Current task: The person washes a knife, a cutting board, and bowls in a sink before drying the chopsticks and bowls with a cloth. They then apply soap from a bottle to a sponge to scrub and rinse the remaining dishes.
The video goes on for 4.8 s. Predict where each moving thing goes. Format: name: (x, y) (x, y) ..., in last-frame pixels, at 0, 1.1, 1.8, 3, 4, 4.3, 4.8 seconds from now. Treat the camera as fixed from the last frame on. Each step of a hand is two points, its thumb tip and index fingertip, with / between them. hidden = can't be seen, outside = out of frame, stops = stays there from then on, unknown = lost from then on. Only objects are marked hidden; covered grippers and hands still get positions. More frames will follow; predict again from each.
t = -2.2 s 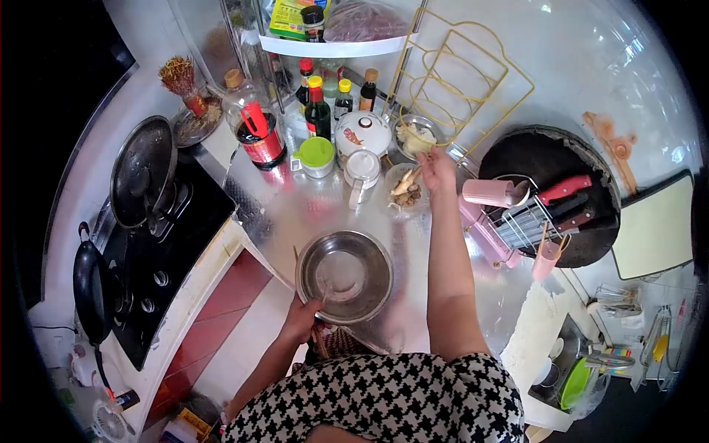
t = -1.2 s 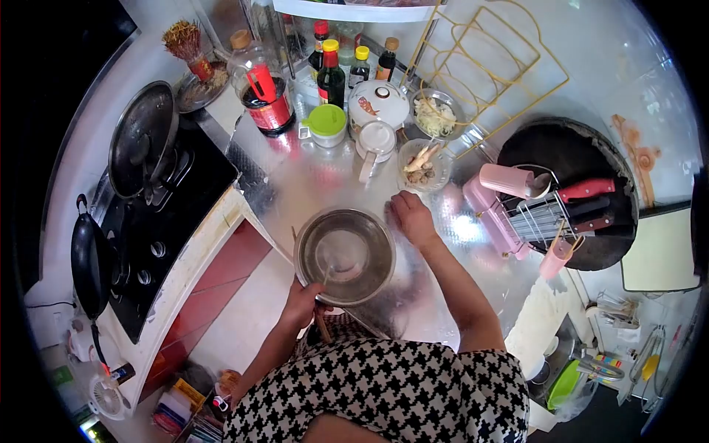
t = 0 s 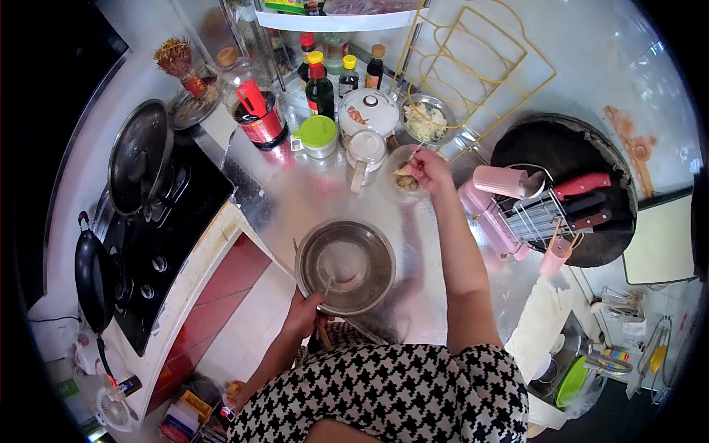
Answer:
stainless steel bowl: (346, 267) (345, 265) (347, 260) (331, 264) (295, 268) (351, 306) (438, 364)
pair of wooden chopsticks: (322, 332) (324, 332) (327, 328) (317, 331) (276, 333) (308, 355) (379, 396)
left hand: (323, 295)/(315, 278) (322, 295)/(319, 280) (326, 288)/(320, 274) (312, 294)/(307, 280) (274, 296)/(277, 281) (322, 327)/(330, 310) (409, 379)/(415, 362)
right hand: (417, 152)/(412, 148) (399, 188)/(392, 174) (416, 189)/(415, 185) (384, 196)/(385, 192) (321, 290)/(315, 278) (354, 336)/(352, 326) (425, 399)/(429, 392)

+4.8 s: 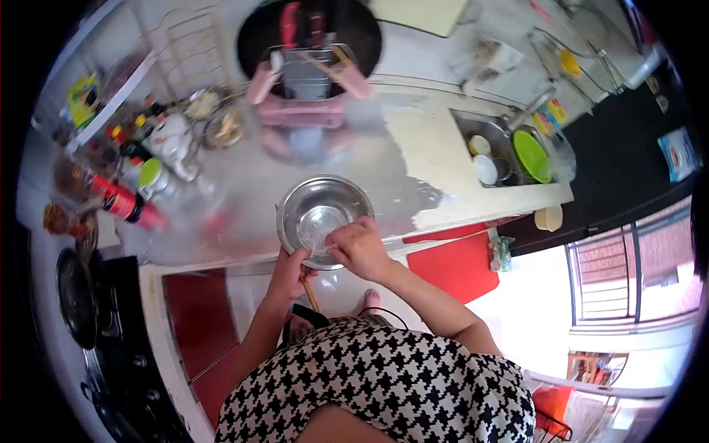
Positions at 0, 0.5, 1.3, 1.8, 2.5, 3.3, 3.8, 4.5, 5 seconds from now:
stainless steel bowl: (325, 221) (454, 186) (416, 112) (431, 107) (414, 112) stops
pair of wooden chopsticks: (308, 291) (431, 233) (411, 149) (428, 97) (413, 110) stops
large white and yellow enamel bowl: (484, 169) (484, 169) (484, 169) (472, 181) (478, 159) (467, 179) (450, 184) (417, 174) (424, 167)
small white and yellow enamel bowl: (479, 146) (479, 146) (479, 146) (479, 146) (479, 146) (461, 157) (491, 140) (456, 149) (460, 146)
left hand: (307, 251)/(307, 239) (437, 200)/(437, 204) (410, 125)/(407, 129) (426, 109)/(424, 100) (488, 157)/(471, 159) (480, 177)/(465, 175) (468, 183)/(450, 182) (426, 176)/(407, 175) (428, 168)/(409, 155)
right hand: (339, 253)/(330, 242) (471, 229)/(473, 209) (496, 178)/(497, 168) (481, 184)/(484, 183) (490, 162)/(486, 161) (468, 163)/(469, 159) (497, 147)/(498, 136) (463, 145)/(461, 144) (503, 84)/(501, 83)

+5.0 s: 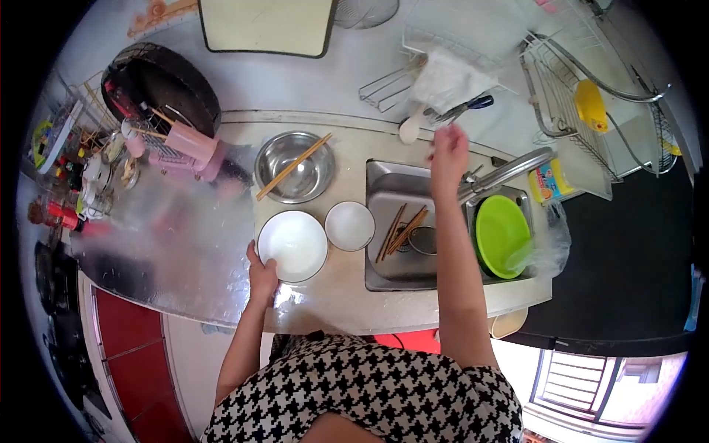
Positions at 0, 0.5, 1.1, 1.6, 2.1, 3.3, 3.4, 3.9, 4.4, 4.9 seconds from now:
white dishcloth: (451, 80) (475, 128) (459, 290) (466, 282) (461, 262) (285, 239) (281, 242) (256, 253) (276, 248) (287, 251)
bundle of wooden chopsticks: (400, 231) (400, 231) (412, 228) (396, 219) (403, 244) (248, 230) (242, 230) (233, 227) (224, 237) (254, 231)
small metal mesh strainer: (423, 240) (423, 240) (423, 240) (442, 220) (427, 209) (409, 217) stops
left hand: (272, 261)/(254, 238) (286, 254)/(272, 232) (404, 250)/(394, 234) (384, 236)/(381, 231) (400, 255)/(399, 244) (277, 237)/(274, 231) (273, 236)/(267, 223) (263, 225)/(268, 221) (234, 226)/(244, 224) (280, 233)/(283, 228)
right hand: (440, 130)/(444, 128) (511, 128)/(508, 114) (450, 270)/(458, 263) (465, 256)/(466, 253) (456, 240)/(462, 232) (293, 249)/(291, 238) (291, 250)/(291, 238) (271, 239)/(277, 228) (290, 253)/(292, 241) (287, 176)/(283, 169)

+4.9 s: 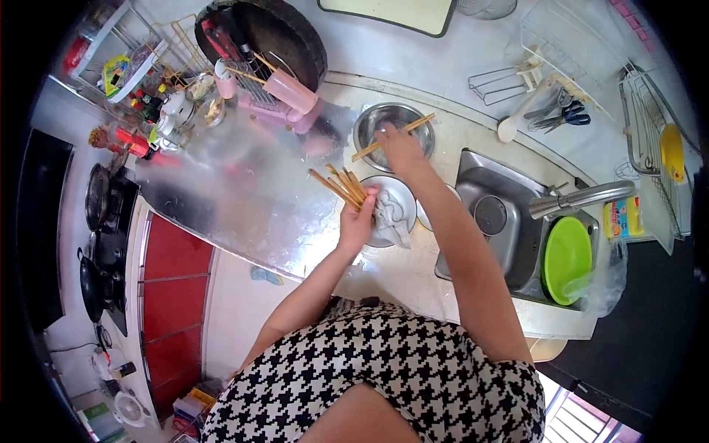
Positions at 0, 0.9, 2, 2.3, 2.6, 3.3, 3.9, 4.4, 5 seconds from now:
white dishcloth: (390, 218) (390, 218) (367, 208) (379, 217) (377, 214) (377, 214) (375, 221) (397, 204) (377, 219)
bundle of wooden chopsticks: (347, 189) (331, 202) (348, 181) (353, 194) (342, 189) (337, 201) (337, 199) (349, 211) (336, 205)
left hand: (371, 198)/(374, 193) (362, 235)/(339, 171) (335, 179)/(366, 163) (348, 183)/(361, 168) (354, 180)/(362, 169) (337, 187)/(343, 179) (336, 186)/(347, 184) (365, 214)/(360, 202) (338, 193)/(344, 192)
right hand: (387, 144)/(384, 137) (346, 224)/(344, 213) (362, 200)/(369, 172) (374, 210)/(379, 195) (379, 209)/(379, 189) (378, 208)/(378, 199) (374, 215)/(372, 195) (405, 202)/(400, 174) (382, 216)/(375, 205)

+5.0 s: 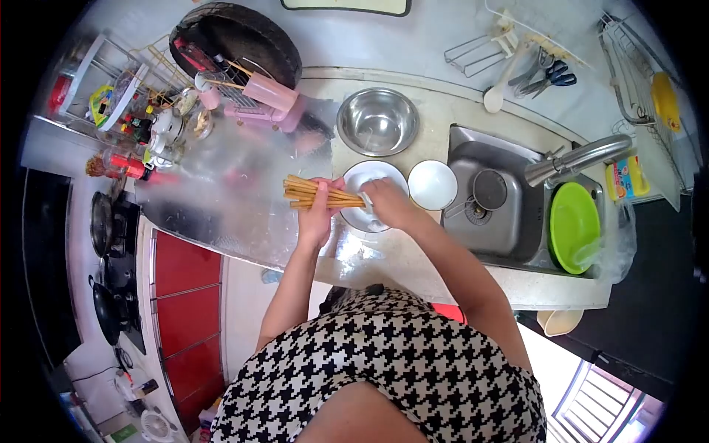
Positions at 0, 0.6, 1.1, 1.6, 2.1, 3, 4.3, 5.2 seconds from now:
white dishcloth: (368, 204) (362, 208) (368, 193) (369, 206) (365, 200) (356, 186) (380, 193) (380, 193)
bundle of wooden chopsticks: (325, 195) (312, 202) (322, 201) (312, 199) (322, 160) (337, 202) (481, 217) (565, 226)
left hand: (324, 183)/(330, 181) (293, 184)/(307, 193) (317, 185)/(319, 180) (297, 181)/(312, 181) (335, 166)/(345, 162) (351, 195)/(351, 195) (480, 258)/(486, 246) (458, 228)/(457, 227)
right hand: (374, 201)/(366, 191) (367, 205)/(359, 190) (376, 194)/(371, 179) (376, 198)/(371, 188) (364, 204)/(367, 184) (354, 196)/(354, 178) (522, 211)/(511, 209) (613, 216)/(612, 219)

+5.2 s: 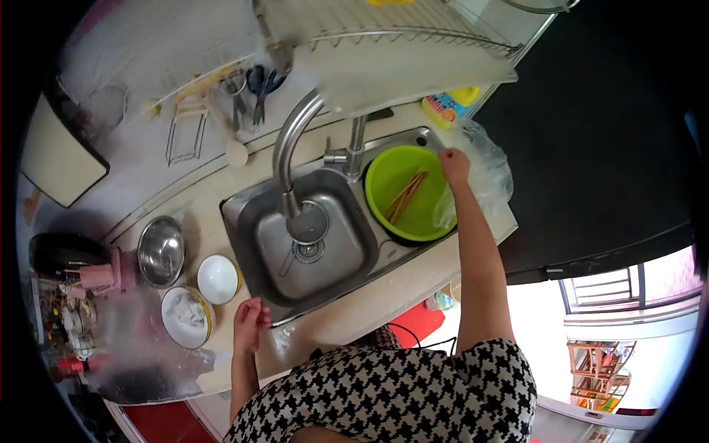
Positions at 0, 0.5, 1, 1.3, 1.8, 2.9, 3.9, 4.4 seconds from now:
yellow dish soap bottle with red cap: (449, 105) (455, 117) (424, 189) (402, 239) (354, 266) (355, 285) (340, 270) (341, 275)
left hand: (256, 303)/(259, 300) (332, 270)/(332, 268) (427, 168)/(418, 149) (400, 218)/(388, 212) (348, 265)/(334, 266) (321, 288)/(348, 261) (318, 249)/(302, 250) (319, 249)/(303, 240)
right hand: (440, 151)/(444, 154) (458, 77)/(465, 65) (435, 175)/(437, 160) (409, 236)/(416, 220) (372, 270)/(374, 252) (369, 290)/(367, 265) (350, 282)/(357, 261) (348, 284)/(356, 261)

